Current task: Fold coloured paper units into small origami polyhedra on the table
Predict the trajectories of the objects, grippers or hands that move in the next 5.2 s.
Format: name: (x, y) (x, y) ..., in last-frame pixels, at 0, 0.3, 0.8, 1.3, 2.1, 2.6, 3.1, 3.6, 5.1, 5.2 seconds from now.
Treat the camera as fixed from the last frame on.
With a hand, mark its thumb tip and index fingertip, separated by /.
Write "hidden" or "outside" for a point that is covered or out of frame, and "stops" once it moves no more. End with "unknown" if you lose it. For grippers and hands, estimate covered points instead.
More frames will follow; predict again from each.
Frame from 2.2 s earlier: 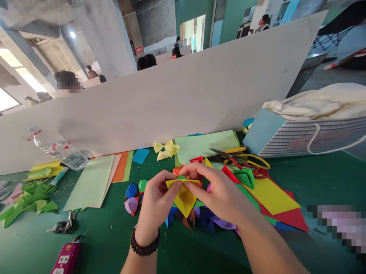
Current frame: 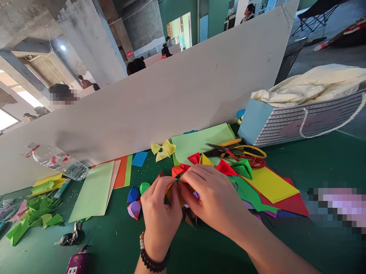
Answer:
yellow and green origami polyhedron: (176, 193) (177, 193) (175, 199) (176, 200) (181, 195) (180, 197) (178, 199) (181, 198) (180, 202) (180, 202)
left hand: (172, 185)/(177, 184) (172, 185)/(177, 185) (174, 190)/(178, 193) (171, 192)/(177, 190) (173, 188)/(173, 190) (170, 186)/(170, 196) (166, 183)/(168, 189) (171, 185)/(175, 187) stops
right hand: (185, 180)/(184, 190) (184, 182)/(180, 187) (188, 187)/(183, 195) (185, 186)/(184, 195) (184, 184)/(180, 188) (183, 181)/(176, 182) (180, 185)/(173, 177) (185, 182)/(182, 187) (187, 184)/(181, 192) (187, 184)/(179, 189)

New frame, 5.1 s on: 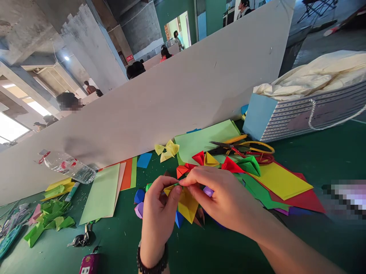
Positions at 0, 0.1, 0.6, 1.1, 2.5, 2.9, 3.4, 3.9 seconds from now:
yellow and green origami polyhedron: (184, 200) (184, 200) (188, 199) (183, 197) (190, 199) (192, 201) (188, 197) (185, 197)
left hand: (179, 185)/(180, 185) (178, 185)/(180, 185) (179, 186)/(183, 187) (176, 185)/(181, 187) (183, 187)/(185, 184) (186, 187)/(188, 187) (180, 187)/(186, 187) (178, 190)/(184, 188)
right hand: (191, 183)/(184, 191) (190, 182)/(182, 187) (188, 181)/(188, 189) (186, 183)/(184, 189) (192, 186)/(190, 186) (193, 188)/(193, 185) (192, 185)/(188, 184) (190, 187)/(186, 191)

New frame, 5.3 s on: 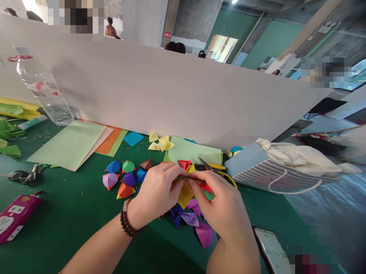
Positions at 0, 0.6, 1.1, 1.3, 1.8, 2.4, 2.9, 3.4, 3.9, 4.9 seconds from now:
yellow and green origami polyhedron: (185, 190) (184, 187) (184, 188) (184, 191) (187, 198) (182, 195) (190, 204) (188, 201) (191, 206) (186, 191)
left hand: (181, 178)/(187, 181) (178, 175)/(185, 177) (178, 176)/(184, 182) (178, 178)/(184, 185) (179, 183)/(184, 189) (173, 180)/(175, 187) (181, 189)/(181, 198) (178, 187)/(181, 196) (181, 190)/(182, 200) (177, 181)/(180, 186)
right hand: (192, 181)/(189, 178) (193, 181)/(188, 176) (191, 181)/(183, 176) (190, 182)/(183, 178) (192, 183)/(184, 184) (186, 181)/(181, 184) (193, 188)/(187, 192) (192, 187)/(185, 189) (194, 190)/(187, 195) (190, 180)/(182, 179)

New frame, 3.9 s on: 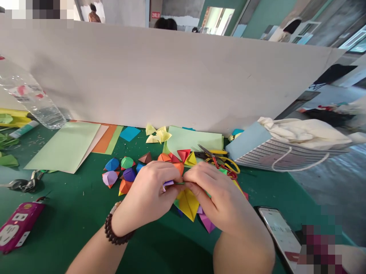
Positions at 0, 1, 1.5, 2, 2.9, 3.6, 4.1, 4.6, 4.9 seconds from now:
yellow and green origami polyhedron: (188, 199) (182, 184) (188, 189) (185, 188) (179, 182) (175, 175) (175, 178) (173, 177) (173, 176)
left hand: (177, 183)/(179, 194) (172, 174)/(176, 179) (175, 177)/(180, 182) (178, 175)/(178, 179) (176, 179)/(177, 174) (165, 170)/(166, 173) (171, 170)/(174, 173) stops
right hand: (190, 182)/(183, 188) (186, 172)/(178, 172) (191, 174)/(182, 175) (188, 172)/(182, 174) (184, 174)/(179, 173) (180, 174)/(178, 166) (183, 171)/(180, 169) (179, 169)/(176, 166) (177, 168)/(175, 165)

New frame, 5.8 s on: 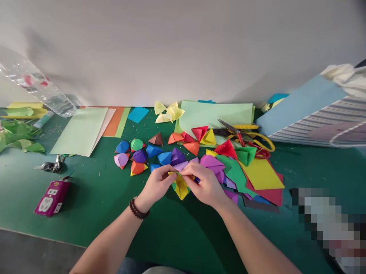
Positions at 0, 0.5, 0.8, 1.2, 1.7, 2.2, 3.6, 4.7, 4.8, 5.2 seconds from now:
yellow and green origami polyhedron: (181, 184) (181, 183) (182, 184) (183, 184) (181, 184) (182, 184) (180, 182) (184, 177) (182, 172) (186, 164)
left hand: (177, 175)/(180, 178) (178, 173)/(181, 178) (177, 172)/(181, 176) (178, 176)/(183, 176) (176, 176)/(180, 178) (177, 178)/(181, 179) (177, 177)/(177, 184) (187, 191)/(184, 168) (187, 188)/(179, 166) (185, 183)/(175, 158)
right hand: (184, 175)/(181, 178) (187, 177)/(180, 178) (187, 178)/(180, 174) (187, 176)/(184, 176) (185, 177)/(184, 179) (186, 177)/(185, 183) (184, 179)/(181, 181) (193, 174)/(188, 168) (196, 170)/(194, 160) (195, 166)/(200, 161)

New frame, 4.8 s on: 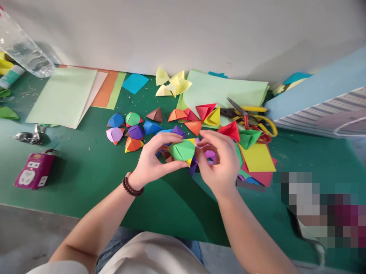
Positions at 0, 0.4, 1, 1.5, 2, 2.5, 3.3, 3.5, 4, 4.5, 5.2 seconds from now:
yellow and green origami polyhedron: (184, 151) (189, 142) (184, 147) (181, 149) (181, 157) (187, 159) (189, 153) (184, 154) (183, 155) (181, 152) (183, 156)
left hand: (188, 168)/(182, 143) (187, 162)/(178, 134) (178, 151)/(175, 139) (173, 146)/(172, 143) (179, 154)/(177, 151) (183, 172)/(184, 170) (181, 152)/(184, 146) (180, 152)/(180, 146) (177, 151)/(174, 145) (174, 147)/(172, 145) (175, 152)/(173, 148)
right hand: (199, 149)/(200, 137) (200, 145)/(205, 139) (196, 146)/(197, 139) (191, 149)/(189, 138) (185, 151)/(183, 153) (184, 171)/(187, 164) (197, 143)/(199, 153) (191, 143)/(191, 151) (191, 145)/(187, 151) (190, 147)/(188, 144) (193, 150)/(189, 144)

